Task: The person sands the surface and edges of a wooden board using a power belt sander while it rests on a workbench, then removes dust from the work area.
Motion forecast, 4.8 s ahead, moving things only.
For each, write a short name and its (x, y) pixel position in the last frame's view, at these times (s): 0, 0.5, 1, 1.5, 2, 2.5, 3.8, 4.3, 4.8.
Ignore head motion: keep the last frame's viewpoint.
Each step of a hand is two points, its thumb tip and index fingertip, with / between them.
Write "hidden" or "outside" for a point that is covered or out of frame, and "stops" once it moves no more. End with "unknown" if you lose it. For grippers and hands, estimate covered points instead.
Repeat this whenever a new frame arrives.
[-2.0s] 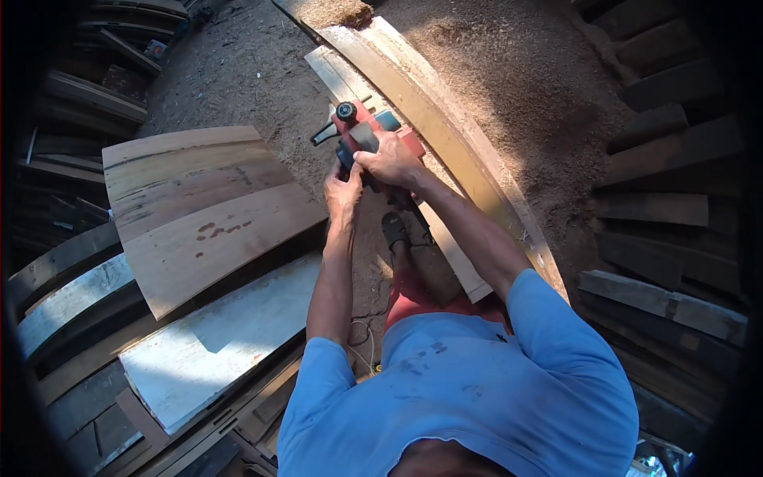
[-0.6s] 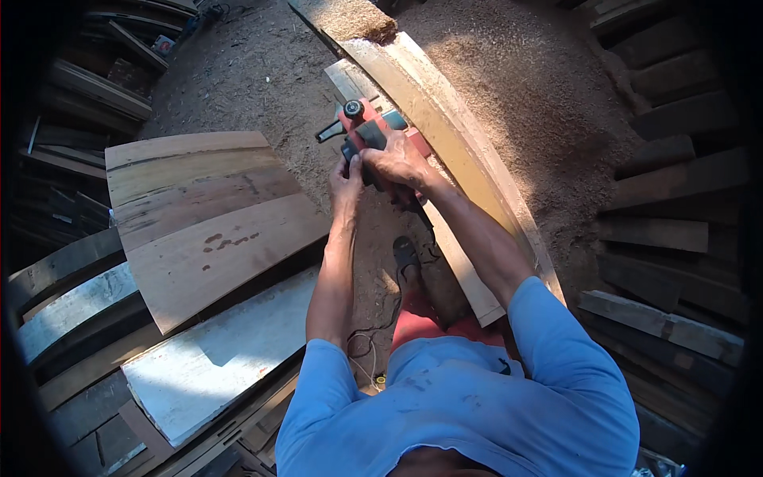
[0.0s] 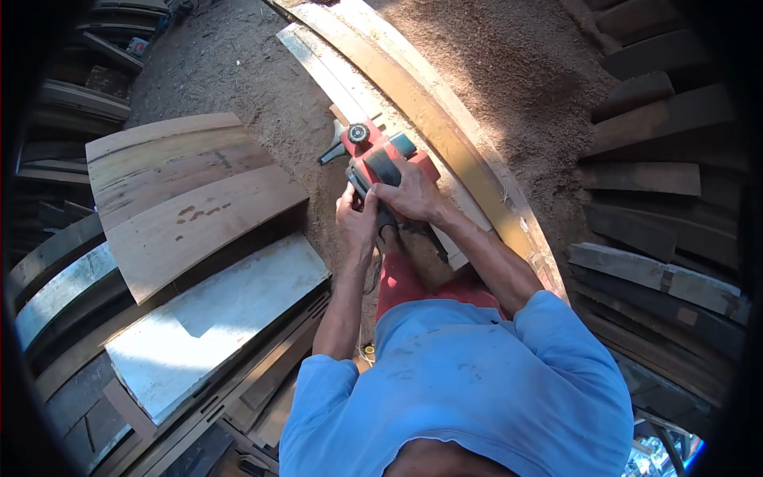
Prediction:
red and teal electric planer: (380, 162) (432, 242) (347, 121) (343, 114) (448, 269) (379, 165) (413, 218) (392, 178) (432, 249)
left hand: (372, 192)/(354, 181) (425, 267)/(406, 253) (324, 146)/(333, 147) (331, 131)/(328, 129) (439, 291)/(421, 276) (373, 192)/(354, 181) (404, 240)/(393, 229) (383, 206)/(376, 198) (425, 272)/(412, 258)
right hand: (375, 192)/(381, 178) (432, 278)/(439, 265) (338, 140)/(346, 134) (333, 126)/(342, 127) (451, 301)/(452, 282) (374, 190)/(383, 178) (411, 248)/(422, 235) (390, 210)/(398, 196) (432, 284)/(443, 271)

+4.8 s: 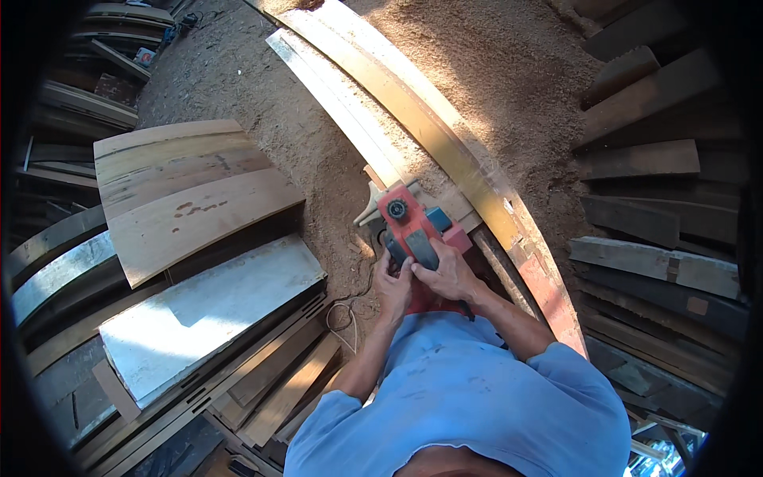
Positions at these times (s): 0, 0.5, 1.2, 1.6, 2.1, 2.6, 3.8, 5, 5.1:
red and teal electric planer: (414, 234) (343, 172) (376, 210) (426, 245) (405, 214) (331, 115) (351, 137) (395, 200) (377, 178)
left hand: (409, 258)/(397, 246) (315, 236)/(325, 235) (335, 248)/(346, 246) (408, 282)/(390, 263) (405, 242)/(382, 225) (326, 131)/(324, 128) (342, 156)/(340, 153) (389, 222)/(371, 211) (371, 201)/(355, 192)
right hand: (412, 266)/(424, 254) (342, 210)/(348, 192) (381, 260)/(385, 236) (431, 283)/(434, 263) (405, 244)/(417, 236) (325, 128)/(333, 128) (341, 157)/(356, 150) (394, 232)/(405, 218) (374, 206)/(385, 194)

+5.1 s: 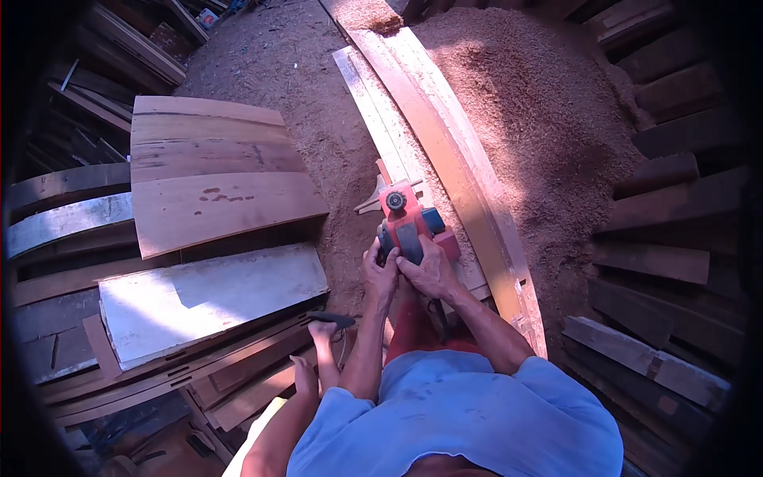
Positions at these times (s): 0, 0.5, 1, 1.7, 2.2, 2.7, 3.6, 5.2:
red and teal electric planer: (409, 229) (365, 119) (421, 252) (411, 221) (442, 310) (415, 225) (432, 282) (427, 272)
left hand: (397, 248)/(384, 234) (351, 129)/(353, 130) (406, 267)/(400, 253) (390, 234)/(395, 227) (425, 321)/(416, 305) (389, 236)/(395, 228) (419, 297)/(406, 280) (412, 284)/(404, 268)
right hand: (400, 259)/(412, 248) (353, 132)/(361, 138) (415, 280)/(424, 267) (398, 243)/(412, 232) (433, 341)/(445, 328) (402, 249)/(415, 236) (426, 316)/(438, 305) (417, 298)/(427, 285)

